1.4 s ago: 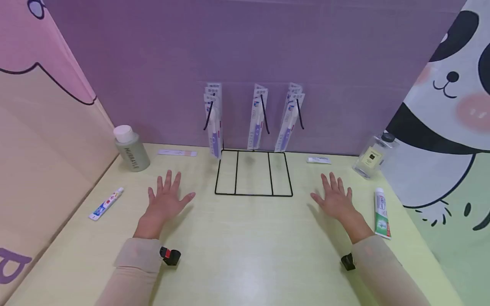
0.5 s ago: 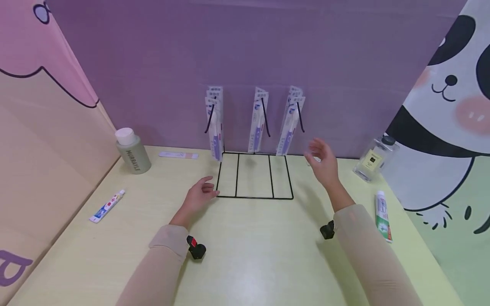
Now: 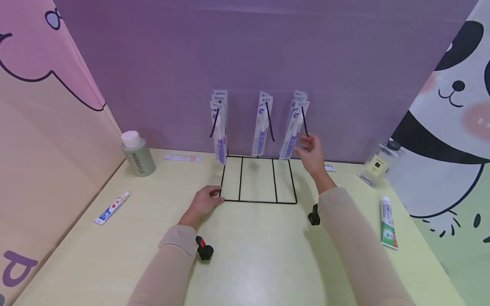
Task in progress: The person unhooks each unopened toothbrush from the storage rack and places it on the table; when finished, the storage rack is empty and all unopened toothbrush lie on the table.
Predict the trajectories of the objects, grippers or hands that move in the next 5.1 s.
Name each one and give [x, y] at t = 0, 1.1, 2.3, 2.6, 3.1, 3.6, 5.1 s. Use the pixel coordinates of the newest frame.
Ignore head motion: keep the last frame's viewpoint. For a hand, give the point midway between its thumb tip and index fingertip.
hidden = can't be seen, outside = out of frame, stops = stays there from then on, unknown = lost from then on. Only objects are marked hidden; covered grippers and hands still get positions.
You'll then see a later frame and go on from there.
packaged purple toothbrush: [294, 130] [293, 132] [303, 155] [307, 167] [309, 176] [326, 189] [310, 197]
right hand: [292, 142] [284, 139] [297, 158] [303, 169] [306, 179] [321, 185] [304, 190]

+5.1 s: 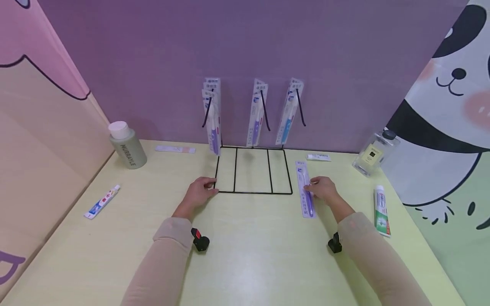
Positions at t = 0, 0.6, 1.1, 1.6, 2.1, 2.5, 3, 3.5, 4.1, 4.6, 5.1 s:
packaged blue toothbrush: [289, 112] [289, 112] [289, 113] [290, 113] [289, 126] [296, 141] [309, 166] [327, 189] [319, 189] stops
right hand: [299, 182] [289, 129] [283, 118] [281, 119] [281, 130] [288, 143] [305, 165] [319, 181] [314, 182] [314, 173] [290, 121]

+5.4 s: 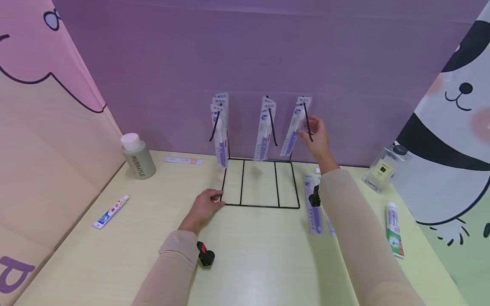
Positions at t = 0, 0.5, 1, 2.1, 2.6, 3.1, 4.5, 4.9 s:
packaged purple toothbrush: [296, 127] [298, 128] [302, 133] [353, 201] [348, 207] stops
right hand: [294, 125] [292, 128] [298, 131] [343, 184] [338, 192] [338, 193] [263, 139] [260, 135]

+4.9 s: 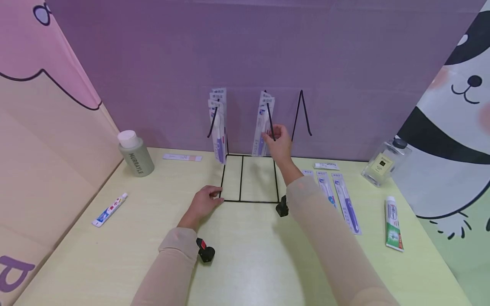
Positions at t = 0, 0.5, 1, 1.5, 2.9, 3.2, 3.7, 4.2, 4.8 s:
packaged purple toothbrush: [263, 127] [264, 128] [267, 134] [272, 136] [294, 244] [297, 245] [302, 252] stops
right hand: [259, 131] [259, 132] [263, 133] [270, 135] [288, 225] [291, 227] [289, 211] [264, 143] [257, 124]

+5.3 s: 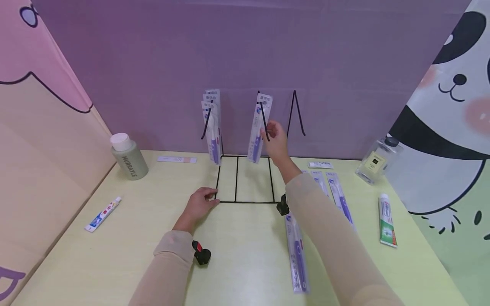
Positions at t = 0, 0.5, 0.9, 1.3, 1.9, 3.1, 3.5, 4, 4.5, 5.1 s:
packaged purple toothbrush: [260, 129] [266, 144] [271, 177] [268, 230] [268, 254] [273, 249] stops
left hand: [212, 194] [212, 194] [212, 194] [213, 194] [213, 194] [213, 193] [213, 193] [207, 181] [203, 140] [207, 143]
right hand: [256, 127] [263, 141] [268, 168] [263, 212] [263, 229] [281, 188] stops

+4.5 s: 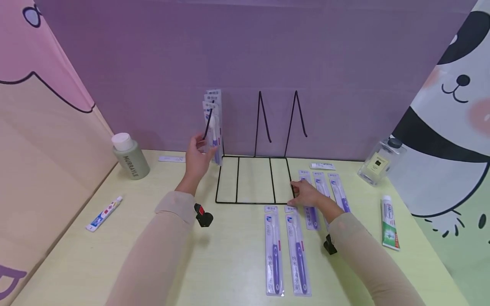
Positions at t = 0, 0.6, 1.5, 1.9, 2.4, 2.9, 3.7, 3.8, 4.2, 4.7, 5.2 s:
packaged purple toothbrush: [213, 133] [214, 136] [205, 178] [196, 192] [198, 190] [202, 184] stops
packaged purple toothbrush: hidden hidden [215, 125] [215, 125] [215, 125] [215, 125] [214, 127] [214, 128] [215, 132] [221, 130] [221, 152]
left hand: [205, 141] [208, 143] [199, 178] [192, 187] [193, 187] [200, 160] [208, 136] [209, 137] [210, 139] [211, 137] [211, 155]

